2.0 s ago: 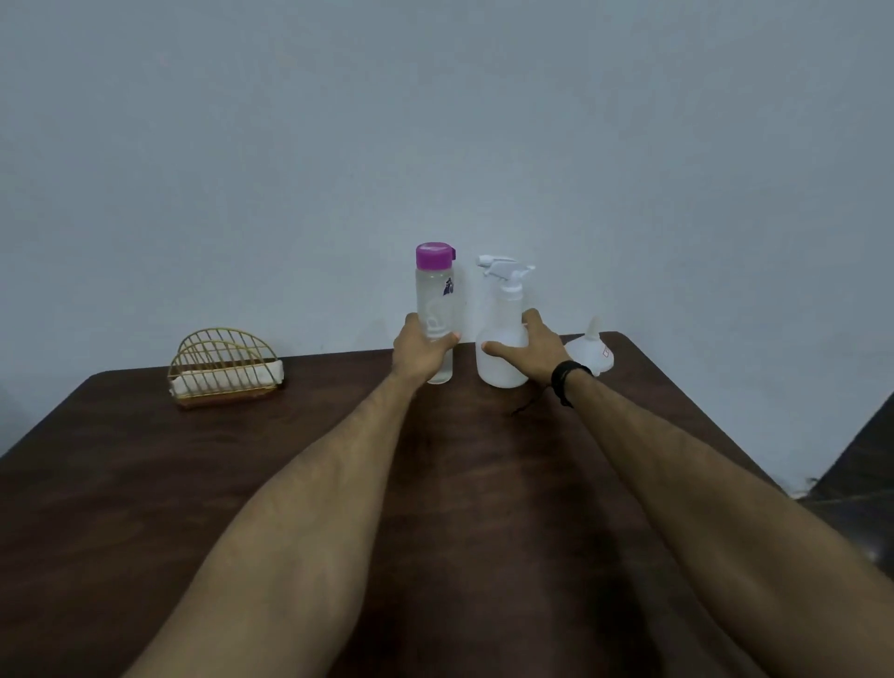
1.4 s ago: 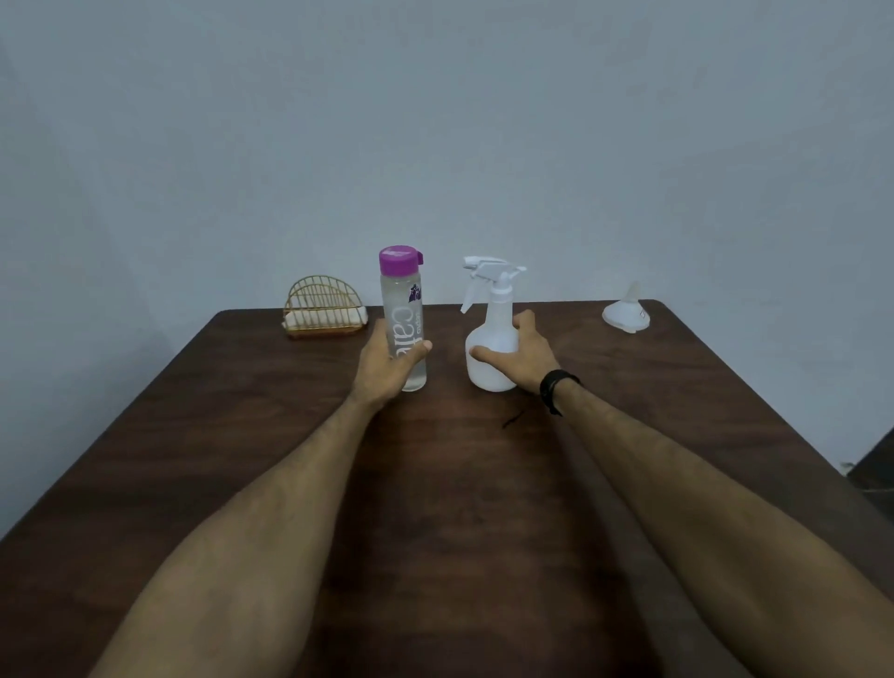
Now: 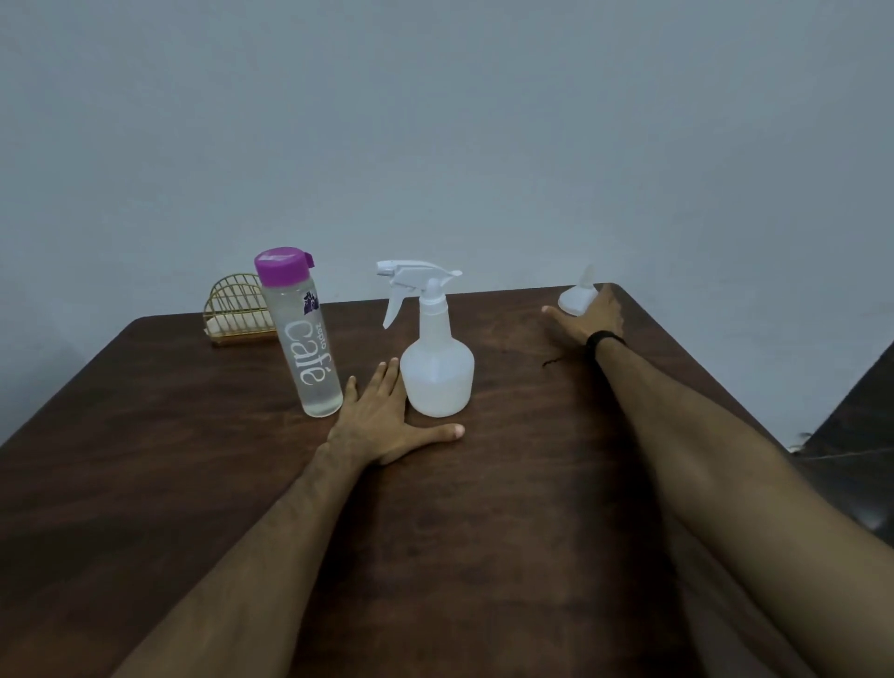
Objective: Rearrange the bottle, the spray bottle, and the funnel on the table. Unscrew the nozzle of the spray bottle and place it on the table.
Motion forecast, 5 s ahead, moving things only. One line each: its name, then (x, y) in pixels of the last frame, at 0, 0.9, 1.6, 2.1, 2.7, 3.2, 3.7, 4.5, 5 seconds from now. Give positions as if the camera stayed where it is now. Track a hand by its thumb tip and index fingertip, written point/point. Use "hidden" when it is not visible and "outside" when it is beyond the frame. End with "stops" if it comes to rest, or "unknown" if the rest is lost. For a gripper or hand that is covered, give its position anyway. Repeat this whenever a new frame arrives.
white spray bottle body: (437, 368) (437, 368) (437, 368) (437, 380) (436, 388) stops
white spray nozzle with tube: (419, 280) (419, 280) (419, 280) (432, 287) (430, 301) (431, 304) (453, 290) (457, 290) (350, 105)
white plastic funnel: (580, 296) (535, 366) (536, 396) stops
left hand: (458, 426)/(411, 355) (452, 425)/(393, 372) (418, 407)/(380, 373) (453, 286)/(388, 219) (449, 234)/(439, 292) (443, 330)/(456, 324) (448, 342)/(436, 303) (464, 332)/(454, 321) (375, 148)/(377, 152)
right hand: (542, 307)/(602, 292) (515, 385)/(542, 356) (464, 379)/(499, 346) (409, 374)/(439, 348) (411, 383)/(438, 361) (410, 383)/(433, 359) (410, 382)/(434, 360) (408, 381)/(432, 348) (407, 384)/(435, 361)

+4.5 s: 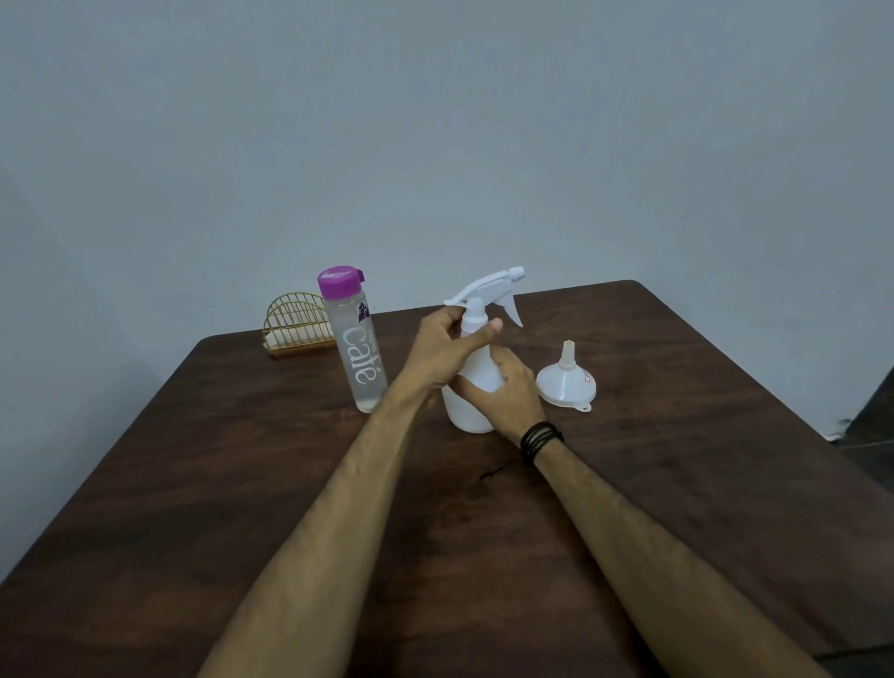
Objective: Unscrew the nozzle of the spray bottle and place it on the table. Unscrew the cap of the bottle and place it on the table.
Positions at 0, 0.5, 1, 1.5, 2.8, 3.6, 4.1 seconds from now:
clear cafe water bottle: (358, 351) (358, 351) (358, 351) (358, 351) (378, 381) (391, 391) (389, 392)
purple bottle cap: (339, 281) (339, 281) (339, 281) (339, 281) (367, 299) (376, 310) (376, 313)
white spray nozzle with tube: (489, 292) (399, 149) (254, 267) (299, 424) (292, 435) stops
left hand: (497, 329)/(487, 320) (417, 180)/(417, 183) (255, 273)/(267, 287) (327, 413)/(294, 424) (398, 299)/(380, 291) (399, 313)/(344, 290) (378, 333)/(360, 280)
right hand: (449, 375)/(468, 346) (448, 378)/(471, 357) (451, 379)/(472, 356) (450, 377)/(472, 362) (341, 387)/(381, 338) (361, 391)/(393, 350) (359, 397)/(396, 349)

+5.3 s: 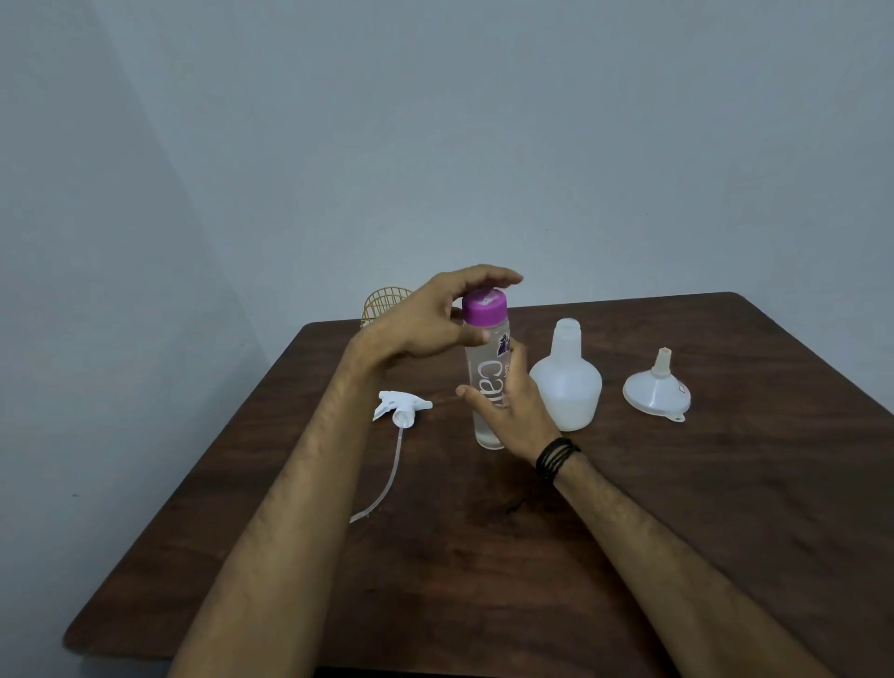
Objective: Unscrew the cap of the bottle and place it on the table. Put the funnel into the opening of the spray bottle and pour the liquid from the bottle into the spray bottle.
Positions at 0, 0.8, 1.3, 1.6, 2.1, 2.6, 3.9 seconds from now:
clear cafe water bottle: (489, 380) (490, 375) (490, 370) (491, 370) (498, 375) (561, 395) (627, 369)
purple bottle cap: (485, 306) (478, 277) (353, 403) (350, 443) stops
white spray bottle body: (566, 382) (566, 382) (566, 382) (566, 382) (566, 382) hidden (534, 401)
left hand: (486, 336)/(513, 280) (503, 282)/(495, 256) (368, 424)/(359, 383) (367, 465)/(356, 427) (395, 381)/(381, 355) (527, 365)/(516, 336) (555, 402)/(530, 366)
right hand: (458, 386)/(494, 340) (458, 386)/(494, 339) (460, 388)/(498, 339) (460, 389)/(498, 342) (467, 391)/(506, 342) (528, 408)/(563, 367) (588, 383)/(635, 337)

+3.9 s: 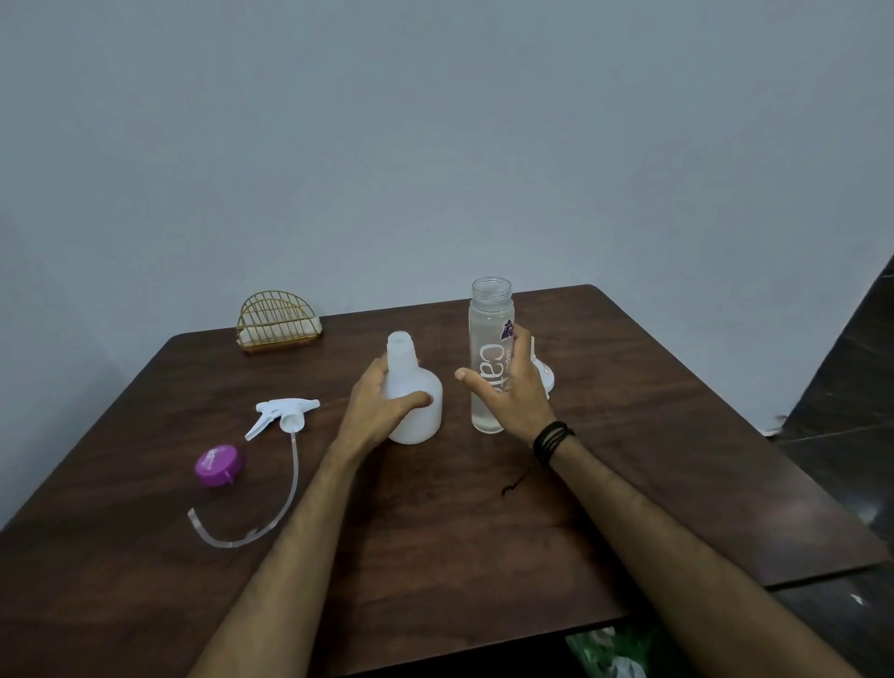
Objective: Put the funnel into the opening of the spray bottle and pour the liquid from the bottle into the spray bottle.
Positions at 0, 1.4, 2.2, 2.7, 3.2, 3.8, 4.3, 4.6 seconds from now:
clear cafe water bottle: (490, 356) (488, 355) (488, 355) (488, 355) (488, 355) (488, 356) (475, 332) (477, 326)
white spray bottle body: (411, 394) (414, 401) (406, 409) stops
white plastic funnel: (542, 373) (572, 371) (412, 299) (386, 320) stops
left hand: (431, 394)/(411, 362) (429, 399)/(410, 366) (423, 408)/(401, 368) (423, 407)/(403, 368) (417, 356)/(398, 337) (407, 347)/(407, 345) (421, 354)/(394, 336) (403, 331)/(364, 302)
right hand: (460, 373)/(499, 327) (579, 398)/(599, 370) (397, 335)/(428, 291) (380, 350)/(403, 305) (430, 350)/(465, 310) (450, 348)/(487, 309) (442, 341)/(455, 294) (449, 337)/(455, 291)

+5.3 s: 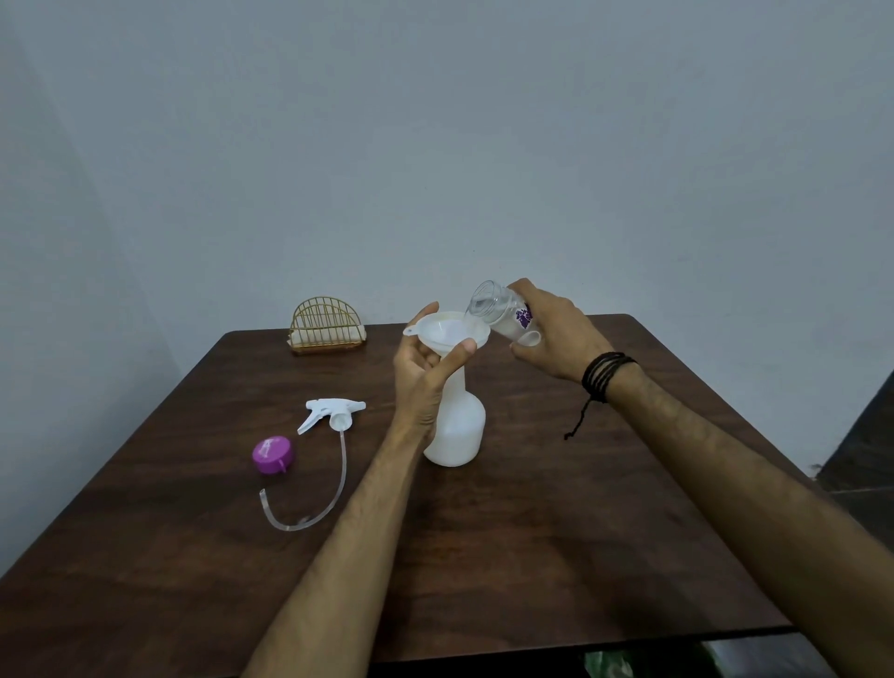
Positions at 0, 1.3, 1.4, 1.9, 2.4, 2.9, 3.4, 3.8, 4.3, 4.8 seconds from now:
clear cafe water bottle: (528, 326) (532, 323) (532, 322) (536, 319) (543, 313) (549, 305) (554, 299) stops
right hand: (517, 341)/(510, 305) (521, 336)/(511, 300) (521, 334)/(511, 299) (523, 330)/(511, 299) (531, 326)/(512, 293) (534, 317)/(514, 284) (538, 311)/(515, 279) (537, 309)/(515, 277) (542, 311)/(514, 275) (546, 308)/(513, 273)

